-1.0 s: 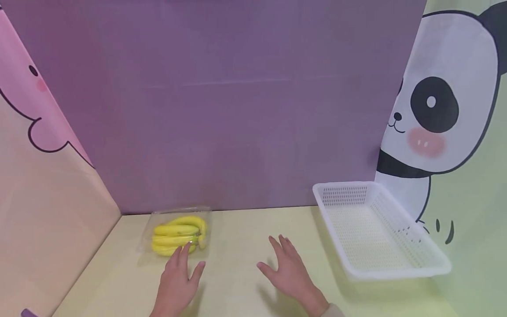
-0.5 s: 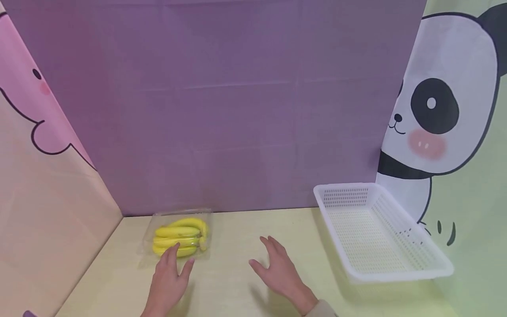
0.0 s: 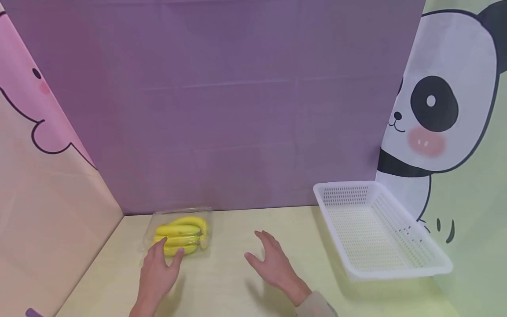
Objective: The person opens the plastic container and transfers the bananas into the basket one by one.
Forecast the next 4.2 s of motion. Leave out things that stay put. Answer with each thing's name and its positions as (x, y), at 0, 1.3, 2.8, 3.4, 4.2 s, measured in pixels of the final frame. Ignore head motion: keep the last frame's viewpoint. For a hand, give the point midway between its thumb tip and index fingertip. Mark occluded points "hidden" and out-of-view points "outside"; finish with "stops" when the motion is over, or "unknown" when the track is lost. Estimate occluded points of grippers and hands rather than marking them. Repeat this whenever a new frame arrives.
clear plastic clamshell container: (178, 234) (178, 234) (184, 235) (189, 238) (196, 241)
bunch of yellow bananas: (177, 240) (177, 240) (182, 243) (188, 245) (195, 249)
left hand: (169, 241) (154, 229) (157, 230) (161, 233) (169, 237)
right hand: (245, 239) (226, 233) (215, 234) (212, 234) (210, 235)

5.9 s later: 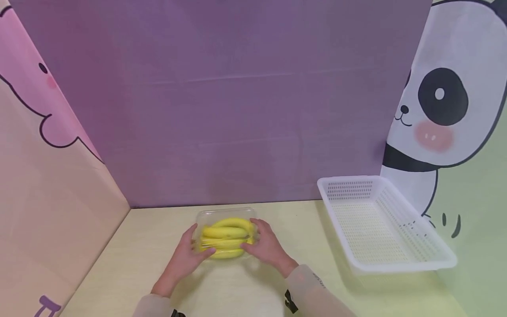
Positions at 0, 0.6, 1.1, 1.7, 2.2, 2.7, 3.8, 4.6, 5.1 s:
clear plastic clamshell container: (227, 234) (236, 234) (243, 235) (252, 237) (257, 239) (261, 242) (266, 246) (267, 248) (268, 251)
bunch of yellow bananas: (224, 242) (234, 242) (241, 243) (250, 245) (255, 247) (258, 250) (263, 254) (265, 257) (266, 260)
left hand: (200, 233) (212, 233) (217, 233) (226, 232) (230, 234) (233, 238) (238, 242) (239, 245) (239, 248)
right hand: (239, 229) (251, 229) (257, 230) (267, 232) (273, 234) (276, 237) (281, 242) (283, 245) (283, 249)

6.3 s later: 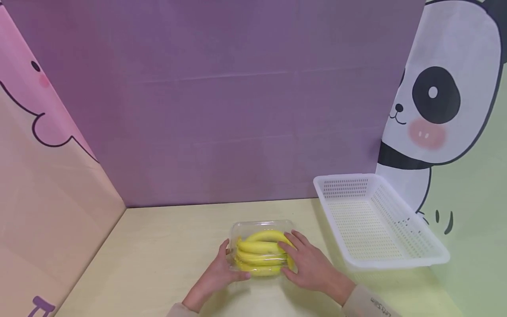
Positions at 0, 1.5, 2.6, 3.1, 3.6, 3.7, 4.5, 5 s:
right hand: (274, 252) (275, 253) (276, 253) (278, 250) (275, 247) (275, 246) (276, 241) (275, 237)

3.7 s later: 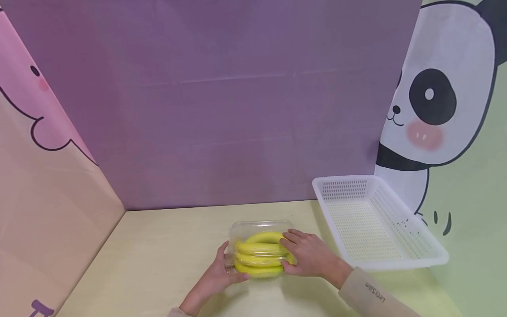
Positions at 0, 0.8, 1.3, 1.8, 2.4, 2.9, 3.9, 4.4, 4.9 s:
right hand: (274, 248) (275, 243) (274, 239) (273, 232) (273, 226) (275, 218) (283, 204) stops

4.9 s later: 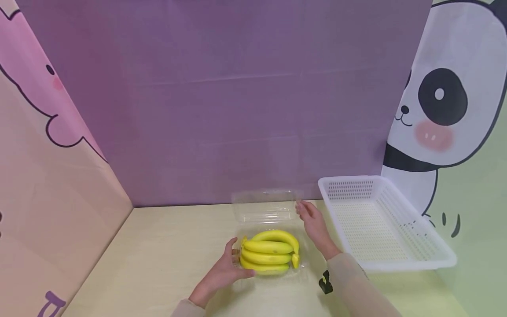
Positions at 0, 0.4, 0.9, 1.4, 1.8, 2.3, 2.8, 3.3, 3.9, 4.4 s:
right hand: (290, 203) (290, 208) (290, 212) (289, 214) (289, 216) (290, 220) (287, 220) (285, 223) (276, 230) (272, 235)

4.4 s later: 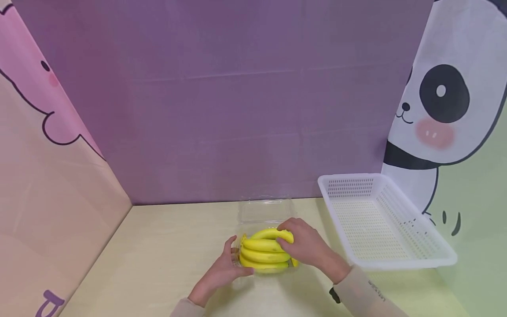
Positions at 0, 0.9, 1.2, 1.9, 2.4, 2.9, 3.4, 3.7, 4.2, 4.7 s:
right hand: (271, 234) (263, 246) (262, 247) (258, 247) (256, 248) (254, 250) (255, 248) (256, 245) stops

